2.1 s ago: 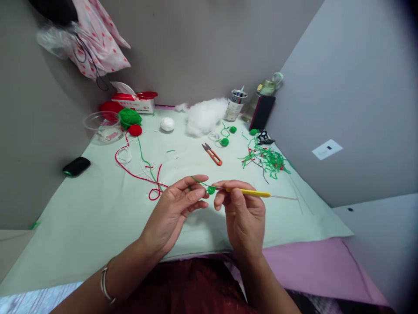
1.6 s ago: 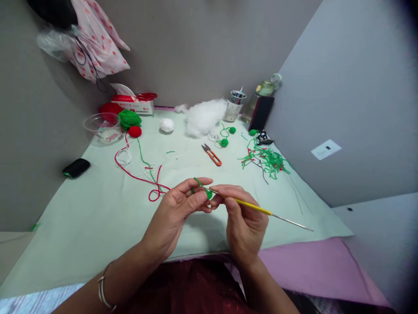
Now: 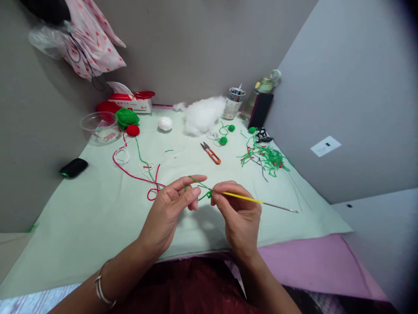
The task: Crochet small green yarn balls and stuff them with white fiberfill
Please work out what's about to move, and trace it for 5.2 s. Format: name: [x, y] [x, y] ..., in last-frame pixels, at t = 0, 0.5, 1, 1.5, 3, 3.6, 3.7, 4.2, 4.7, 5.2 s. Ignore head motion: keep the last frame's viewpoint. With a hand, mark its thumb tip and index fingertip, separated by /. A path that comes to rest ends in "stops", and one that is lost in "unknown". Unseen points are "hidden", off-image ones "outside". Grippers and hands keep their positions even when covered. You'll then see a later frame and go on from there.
yellow-handled crochet hook: [246, 198] [242, 210] [243, 204] [239, 207] [239, 201] [240, 207] [241, 206] [247, 199] [243, 236] [256, 204]
left hand: [203, 186]/[207, 178] [206, 194]/[213, 180] [197, 188]/[204, 174] [192, 189]/[206, 180] [202, 194]/[201, 180] [209, 192]/[204, 175] [210, 193]/[202, 171] [209, 193]/[201, 165] [211, 192]/[202, 168] [215, 195]/[211, 178]
right hand: [212, 193]/[214, 191] [211, 196]/[209, 193] [211, 193]/[213, 194] [208, 195]/[211, 196] [212, 191]/[215, 191] [212, 194]/[212, 192] [215, 194]/[212, 189] [221, 191]/[215, 190] [214, 209]/[203, 200] [229, 196]/[219, 197]

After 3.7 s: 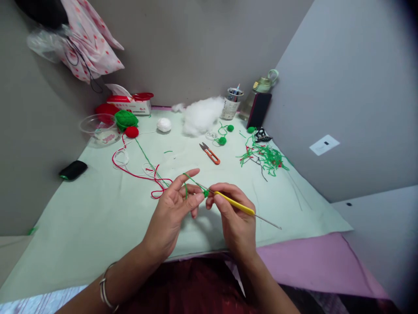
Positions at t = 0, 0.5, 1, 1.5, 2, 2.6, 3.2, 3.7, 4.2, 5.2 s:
yellow-handled crochet hook: [239, 206] [244, 199] [241, 236] [253, 203] [250, 201] [252, 214] [248, 212] [246, 190] [261, 203] [254, 190]
small green crochet piece: [206, 194] [205, 194] [206, 196] [207, 199] [209, 197] [211, 200] [209, 196] [205, 199] [204, 194] [217, 196]
left hand: [208, 194]/[201, 171] [208, 193]/[199, 166] [209, 192]/[200, 169] [213, 195]/[209, 178] [203, 191]/[201, 174] [215, 196]/[212, 179] [211, 195]/[210, 178] [209, 195]/[211, 176] [209, 194]/[209, 180] [210, 198]/[213, 180]
right hand: [213, 195]/[210, 189] [219, 191]/[213, 190] [212, 210]/[201, 201] [227, 196]/[217, 197] [224, 193]/[214, 194] [222, 201]/[212, 198] [222, 199]/[213, 193] [232, 189]/[220, 192] [229, 196]/[218, 194] [236, 188]/[225, 189]

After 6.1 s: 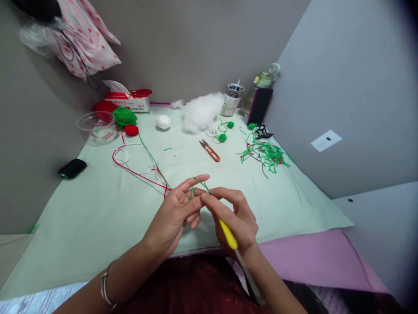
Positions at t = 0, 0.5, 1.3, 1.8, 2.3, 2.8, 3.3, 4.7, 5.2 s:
yellow-handled crochet hook: [229, 235] [235, 225] [251, 225] [256, 199] [250, 200] [256, 197] [256, 196] [252, 218] [232, 228]
right hand: [213, 206]/[202, 199] [213, 201]/[204, 195] [218, 204]/[208, 197] [223, 193]/[214, 190] [226, 192]/[217, 191] [230, 191]/[218, 191] [229, 191]/[218, 190] [223, 200]/[212, 195] [215, 200]/[207, 193]

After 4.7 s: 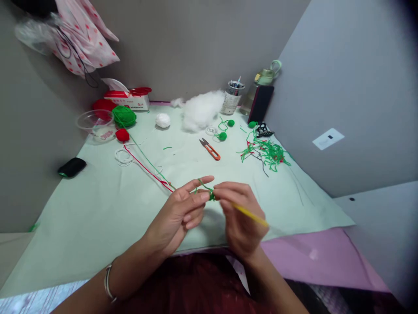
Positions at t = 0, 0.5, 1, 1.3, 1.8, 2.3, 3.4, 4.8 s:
yellow-handled crochet hook: [251, 216] [231, 226] [258, 189] [245, 232] [257, 198] [253, 197] [257, 186] [257, 199]
right hand: [223, 199]/[211, 193] [215, 199]/[206, 191] [234, 185]/[223, 186] [216, 204]/[206, 197] [224, 193]/[215, 191] [229, 190]/[219, 190] [241, 187]/[226, 190] [230, 190]/[220, 190]

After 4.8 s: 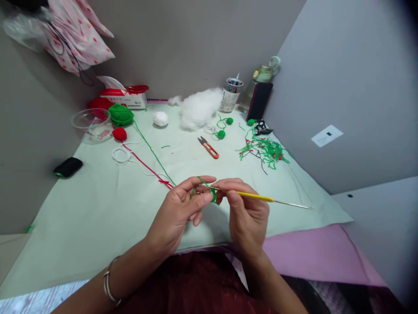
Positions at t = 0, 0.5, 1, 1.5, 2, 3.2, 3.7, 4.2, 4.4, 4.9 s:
yellow-handled crochet hook: [255, 197] [255, 186] [265, 203] [260, 225] [237, 244] [254, 197] [251, 185] [241, 192] [247, 191] [243, 202]
small green crochet piece: [214, 195] [212, 193] [209, 195] [210, 196] [203, 193] [211, 192] [208, 195] [208, 194] [212, 195] [210, 201]
left hand: [220, 195]/[218, 180] [214, 191]/[208, 174] [211, 192]/[206, 172] [211, 192]/[205, 173] [208, 194]/[204, 181] [218, 195]/[215, 174] [219, 199]/[218, 178] [219, 202]/[212, 179] [214, 195]/[212, 176] [199, 189]/[201, 181]
right hand: [228, 189]/[218, 188] [239, 183]/[227, 185] [236, 196]/[224, 195] [224, 208]/[212, 205] [212, 209]/[200, 205] [227, 191]/[219, 192] [239, 183]/[230, 189] [213, 193]/[213, 190] [214, 191]/[217, 190] [209, 201]/[217, 201]

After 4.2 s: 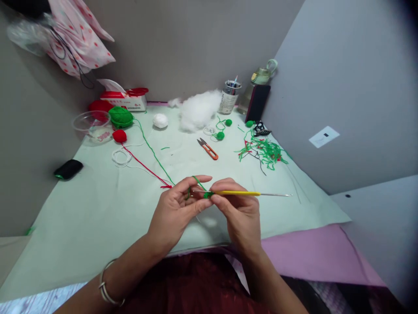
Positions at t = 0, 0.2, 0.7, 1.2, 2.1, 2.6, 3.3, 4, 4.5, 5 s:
yellow-handled crochet hook: [240, 193] [245, 192] [241, 203] [233, 192] [241, 200] [242, 197] [259, 199] [251, 190] [256, 188] [261, 214]
left hand: [218, 203]/[211, 180] [213, 196]/[211, 177] [198, 190]/[200, 182] [200, 183]/[199, 172] [209, 189]/[206, 171] [210, 192]/[204, 169] [209, 186]/[206, 170] [213, 194]/[210, 175] [211, 193]/[209, 175] [209, 193]/[208, 176]
right hand: [212, 194]/[212, 191] [213, 192]/[215, 191] [208, 202]/[216, 202] [205, 192]/[214, 192] [211, 191]/[209, 188] [214, 191]/[211, 190] [227, 191]/[218, 188] [226, 186]/[218, 185] [238, 187]/[225, 189] [225, 203]/[213, 201]

